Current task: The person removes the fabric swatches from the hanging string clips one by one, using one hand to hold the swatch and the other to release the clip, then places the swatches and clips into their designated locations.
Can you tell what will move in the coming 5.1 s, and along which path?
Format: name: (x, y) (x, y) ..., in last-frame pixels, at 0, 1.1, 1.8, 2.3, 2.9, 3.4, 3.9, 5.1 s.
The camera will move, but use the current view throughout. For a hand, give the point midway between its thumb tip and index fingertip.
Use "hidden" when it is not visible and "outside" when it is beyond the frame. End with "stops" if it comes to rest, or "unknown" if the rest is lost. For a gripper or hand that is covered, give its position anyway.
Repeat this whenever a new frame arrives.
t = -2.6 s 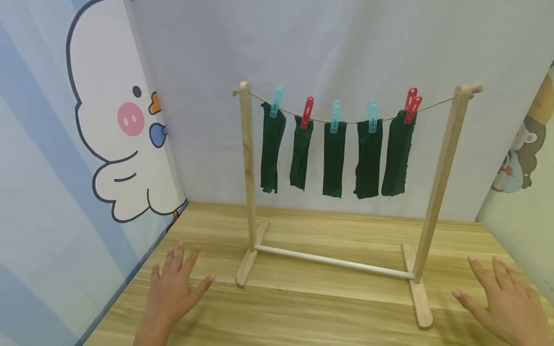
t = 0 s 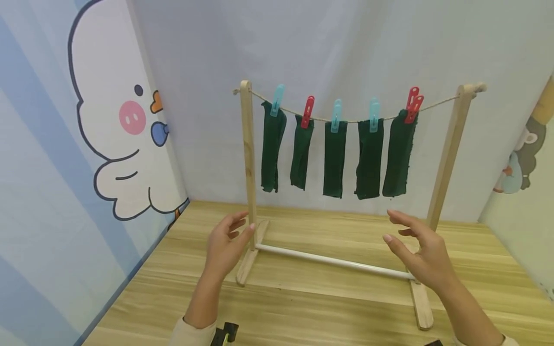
dark green fabric swatch: (271, 148) (271, 148) (271, 148) (269, 152) (267, 156) (268, 157) (269, 158) (271, 160)
left hand: (250, 216) (264, 195) (266, 180) (261, 183) (257, 190) (258, 191) (259, 193) (264, 197)
right hand: (378, 224) (356, 188) (338, 174) (332, 166) (323, 148) (311, 123) (280, 89) (268, 98)

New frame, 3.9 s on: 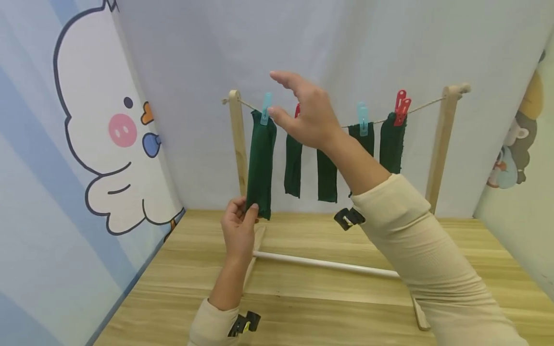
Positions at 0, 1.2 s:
right hand: (268, 97) (257, 105)

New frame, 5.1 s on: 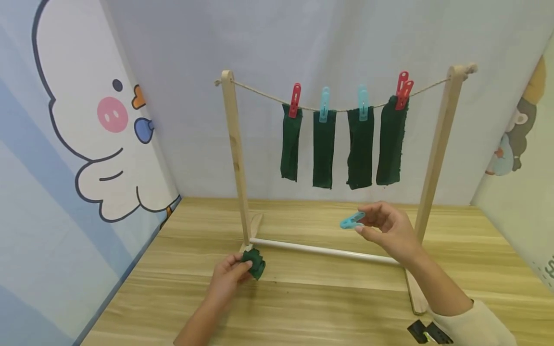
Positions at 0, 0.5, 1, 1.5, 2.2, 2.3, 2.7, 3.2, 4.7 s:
dark green fabric swatch: (255, 263) (257, 277) (252, 283) (250, 291) (244, 295) (245, 295) (244, 296) (242, 297) (248, 285)
light blue clothespin: (352, 221) (349, 237) (355, 250) (363, 261) (370, 268) (371, 270) (367, 277) stops
left hand: (250, 257) (256, 276) (248, 286) (241, 299) (229, 311) (229, 310) (229, 308) (227, 305) (256, 212)
right hand: (350, 217) (348, 232) (354, 248) (364, 257) (369, 263) (368, 263) (367, 272) (366, 273) (342, 215)

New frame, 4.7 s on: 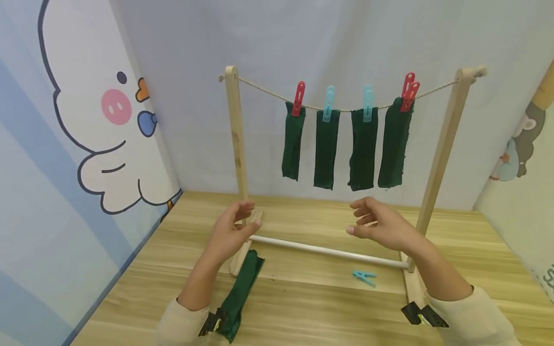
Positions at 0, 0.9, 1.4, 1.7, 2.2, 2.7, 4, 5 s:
dark green fabric swatch: (293, 142) (293, 142) (293, 142) (293, 142) (292, 150) (292, 151) (290, 155) (287, 153)
left hand: (256, 210) (273, 184) (278, 178) (280, 174) (281, 181) (280, 183) (276, 187) (274, 186)
right hand: (342, 216) (330, 161) (329, 141) (325, 138) (323, 123) (309, 104) (299, 98) (298, 107)

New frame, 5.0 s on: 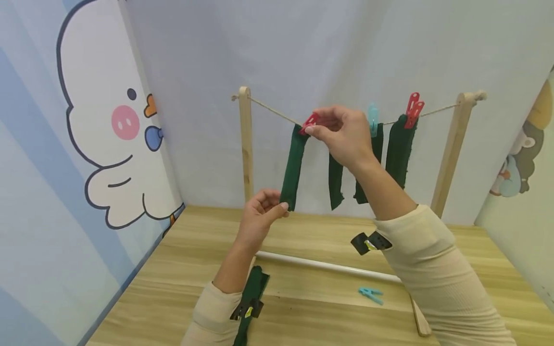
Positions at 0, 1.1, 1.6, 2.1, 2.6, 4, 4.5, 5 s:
dark green fabric swatch: (294, 168) (283, 225) (283, 235) (280, 245) (282, 255) (280, 274) (286, 265) (281, 284)
red clothespin: (309, 123) (316, 118) (325, 126) (342, 157) (350, 187) (372, 249) (368, 260) (367, 275)
left hand: (282, 201) (282, 210) (279, 220) (274, 233) (276, 244) (272, 263) (278, 260) (272, 278)
right hand: (306, 125) (316, 116) (325, 127) (340, 158) (349, 188) (370, 245) (366, 254) (363, 264)

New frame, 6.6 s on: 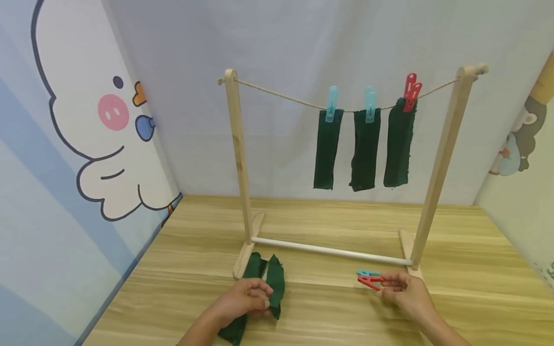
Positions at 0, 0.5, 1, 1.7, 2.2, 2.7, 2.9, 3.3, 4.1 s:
dark green fabric swatch: (275, 285) (269, 290) (269, 291) (269, 294) (264, 296) stops
left hand: (269, 293) (260, 304) (263, 306) (257, 310) (250, 311) (242, 304) (244, 297) (250, 285) (265, 257)
right hand: (371, 280) (372, 283) (372, 286) (371, 286) (373, 286) (379, 264) (382, 259) (381, 253) (374, 238)

